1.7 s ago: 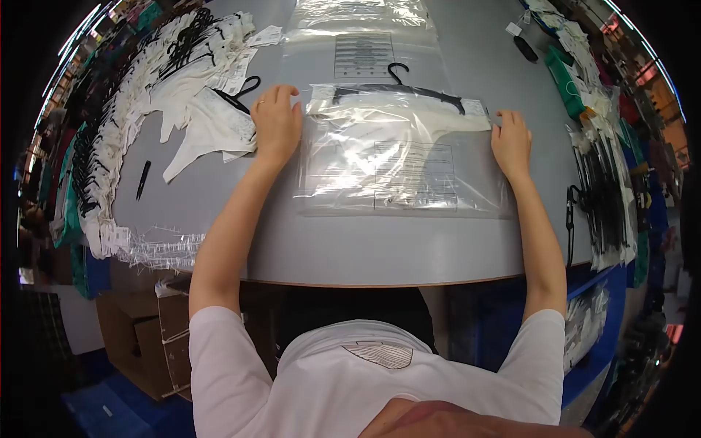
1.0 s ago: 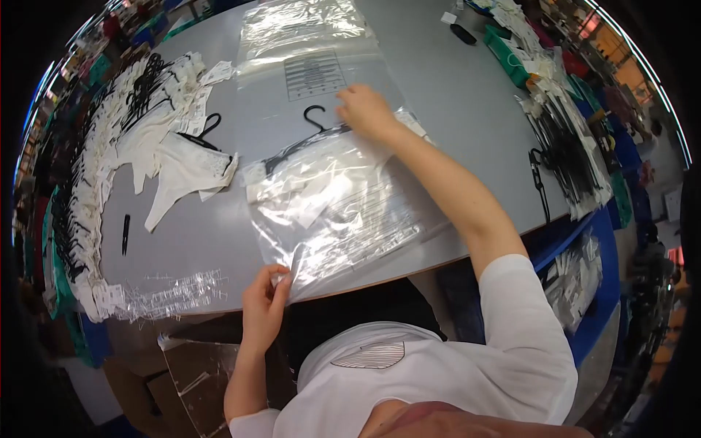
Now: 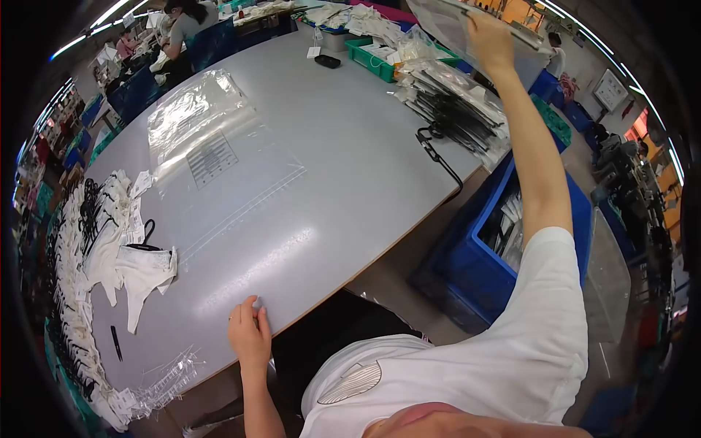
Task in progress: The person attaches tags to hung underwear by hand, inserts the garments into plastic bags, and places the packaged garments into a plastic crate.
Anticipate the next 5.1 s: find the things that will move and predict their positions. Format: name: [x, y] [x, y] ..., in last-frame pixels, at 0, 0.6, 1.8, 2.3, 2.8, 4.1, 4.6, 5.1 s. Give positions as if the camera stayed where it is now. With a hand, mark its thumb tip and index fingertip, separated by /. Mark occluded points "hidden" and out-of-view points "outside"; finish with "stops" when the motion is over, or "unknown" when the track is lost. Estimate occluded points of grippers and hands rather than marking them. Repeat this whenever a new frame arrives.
white underwear on black hanger: [142, 270] [142, 270] [119, 228] [275, 232] [267, 235] [274, 255] [261, 261] [237, 191]
clear plastic bag with printed text: [221, 181] [221, 181] [221, 181] [221, 181] [221, 181] [221, 181] [210, 172] [199, 170]
left hand: [248, 307]/[245, 293] [237, 306]/[233, 294] [102, 278]/[101, 270] [192, 233]/[194, 233] [189, 246]/[186, 255] [230, 264]/[225, 252] [191, 209]/[192, 201] [166, 244]/[162, 222]
right hand: [458, 22]/[461, 22] [302, 264]/[283, 258] [236, 218]/[186, 216] [251, 210]/[237, 205] [241, 218]/[234, 213] [252, 232]/[240, 228] [237, 247]/[225, 246] [214, 181]/[206, 179]

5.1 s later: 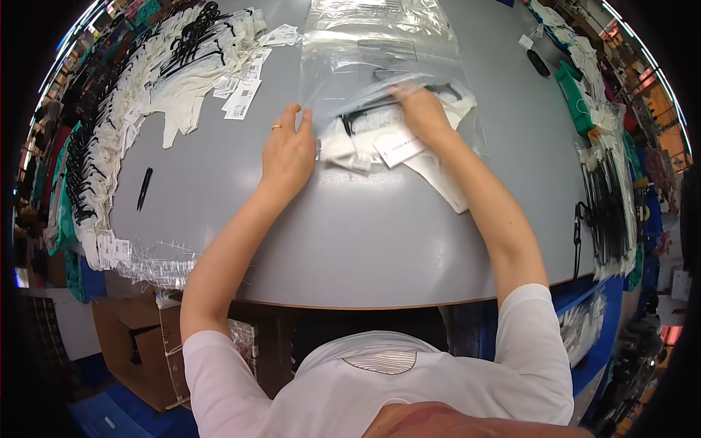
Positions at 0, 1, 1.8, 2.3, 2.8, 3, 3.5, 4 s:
white underwear on black hanger: [407, 134] [417, 132] [393, 105] stops
clear plastic bag with printed text: [383, 82] [418, 173] [395, 179] stops
left hand: [289, 133]/[301, 107] [364, 288]/[381, 263] [290, 269]/[297, 253] [338, 178]/[321, 145] [478, 281]/[478, 273] [484, 278]/[483, 276] [489, 273]/[489, 271] [123, 259]/[123, 261]
right hand: [387, 104]/[376, 93] [396, 128]/[403, 115] [388, 257]/[392, 211] [484, 241]/[484, 217] [499, 265]/[485, 249] [499, 267]/[483, 252] [498, 264]/[480, 249] [481, 265]/[477, 250]

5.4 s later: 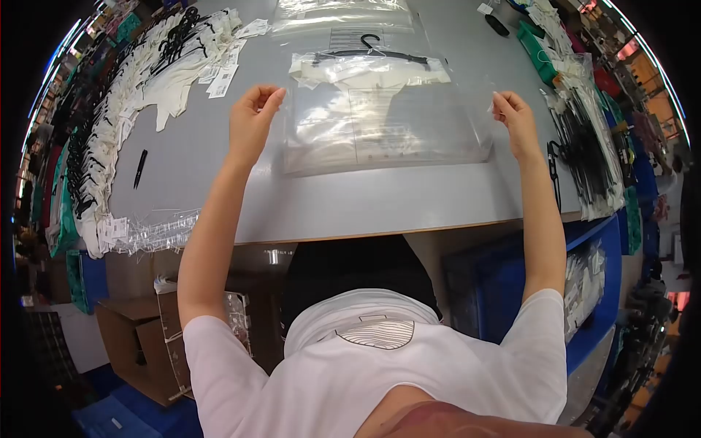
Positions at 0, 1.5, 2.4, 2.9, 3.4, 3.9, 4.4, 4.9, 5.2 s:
white underwear on black hanger: [370, 80] [363, 77] [356, 164] [633, 83] hidden hidden hidden hidden hidden
clear plastic bag with printed text: [381, 113] [370, 107] [351, 192] [626, 97] hidden hidden hidden hidden hidden
white underwear on black hanger: [175, 82] [175, 82] [175, 82] [175, 82] [175, 82] [175, 82] [164, 86] [174, 81] [159, 75]
left hand: [268, 92]/[272, 99] [292, 101]/[282, 86] [242, 254]/[247, 248] [314, 196]/[321, 190] [279, 166]/[284, 162] [162, 100]/[157, 99] [162, 110]/[161, 121] [170, 68]/[168, 75] [162, 77]/[163, 79]
right hand: [485, 94]/[482, 98] [413, 77]/[420, 61] [375, 65]/[370, 71] [651, 82]/[653, 82] [513, 113]/[520, 97] [329, 151]/[322, 121] [333, 152]/[323, 125] stops

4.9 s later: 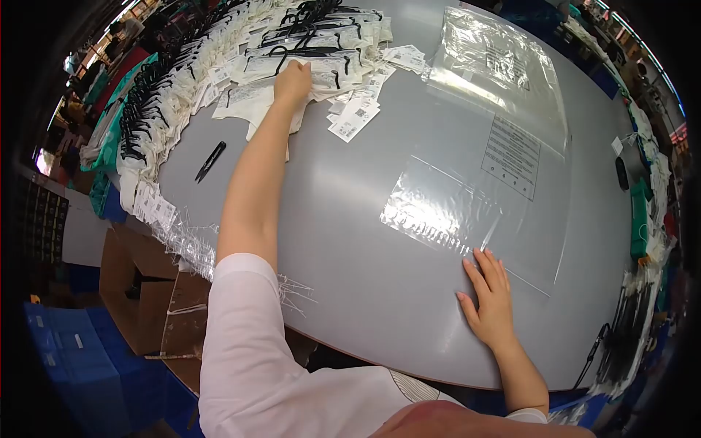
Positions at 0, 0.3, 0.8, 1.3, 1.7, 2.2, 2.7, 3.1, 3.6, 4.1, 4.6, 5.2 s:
white underwear on black hanger: [294, 79] [283, 83] [527, 342] [498, 309] [497, 307] [491, 308] [483, 289] [474, 306] [480, 340] [474, 329] [464, 334] [492, 234]
clear plastic bag with printed text: [491, 186] [491, 186] [491, 186] [491, 186] [491, 186] [491, 186] [491, 186] [491, 186] [491, 186] [491, 186] [506, 191] [510, 180]
left hand: [294, 61]/[288, 67] [288, 89]/[288, 91] [474, 310]/[488, 307] [439, 254]/[419, 252] [430, 233]/[421, 238] [429, 235]/[415, 234] [404, 284]/[391, 254] [359, 362]/[370, 352] [466, 335]/[475, 318] [386, 272]/[382, 260] [460, 205]/[468, 199] [391, 194]/[412, 170]
right hand: [448, 291]/[453, 260] [451, 289]/[457, 260] [565, 289]/[570, 273] [509, 263]/[503, 245] [506, 263]/[502, 245] [514, 261]/[514, 242] [503, 256]/[498, 241] [493, 269]/[488, 256] [483, 280]/[476, 265] [486, 285]/[482, 274] [462, 297]/[460, 284] [494, 198]/[488, 185]

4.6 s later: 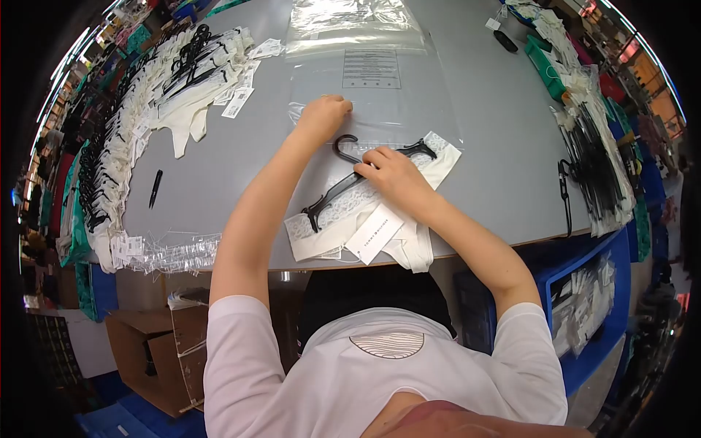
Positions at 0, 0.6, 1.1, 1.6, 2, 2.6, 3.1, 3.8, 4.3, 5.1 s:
white underwear on black hanger: [380, 203] [374, 124] [399, 144] [397, 122] [384, 91] [385, 98] [396, 117] stops
clear plastic bag with printed text: [372, 90] [363, 78] [395, 129] [403, 158] [392, 145] [389, 159] [395, 176] stops
left hand: [328, 114]/[334, 107] [272, 132]/[279, 108] [319, 203]/[328, 177] [335, 237]/[346, 208] [341, 228]/[353, 200] [330, 231]/[340, 208] [316, 190]/[308, 189] [477, 245]/[478, 240] [473, 259]/[471, 256] [150, 205]/[142, 191]
right hand: [360, 174]/[351, 164] [359, 97]/[352, 93] [435, 129]/[443, 109] [364, 114]/[366, 94] [354, 91]/[357, 71] [364, 113]/[378, 86] [486, 256]/[485, 240] [491, 253]/[483, 225] [481, 251]/[480, 223] [477, 244]/[476, 221]

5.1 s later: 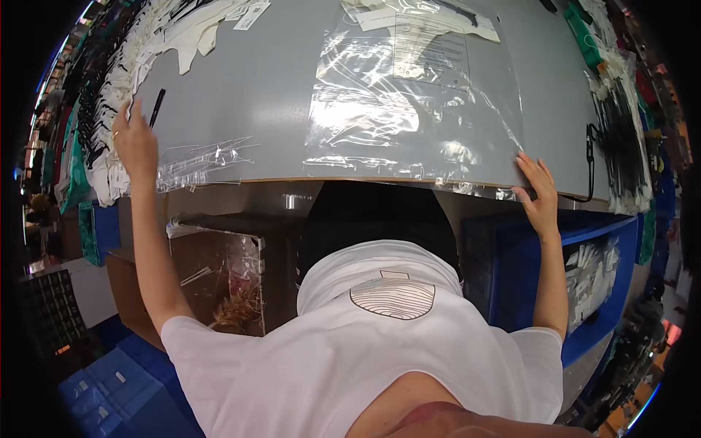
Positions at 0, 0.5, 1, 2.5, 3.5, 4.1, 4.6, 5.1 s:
white underwear on black hanger: [422, 27] [422, 27] [422, 27] [431, 46] [432, 48] [393, 100] [586, 115] hidden
clear plastic bag with printed text: [416, 93] [425, 100] [437, 77] [428, 72] [433, 72] [391, 128] [538, 126] hidden
left hand: [148, 118]/[140, 104] [309, 186]/[308, 161] [320, 43]/[317, 43] [330, 3]/[327, 8] [327, 64]/[331, 51] [250, 157]/[253, 134] [280, 127]/[257, 92] [326, 137]/[327, 111]
right hand: [503, 183]/[504, 157] [515, 200]/[509, 185] [555, 107]/[552, 111] [513, 49]/[513, 58] [496, 74]/[499, 68] [409, 19]/[407, 14] unknown

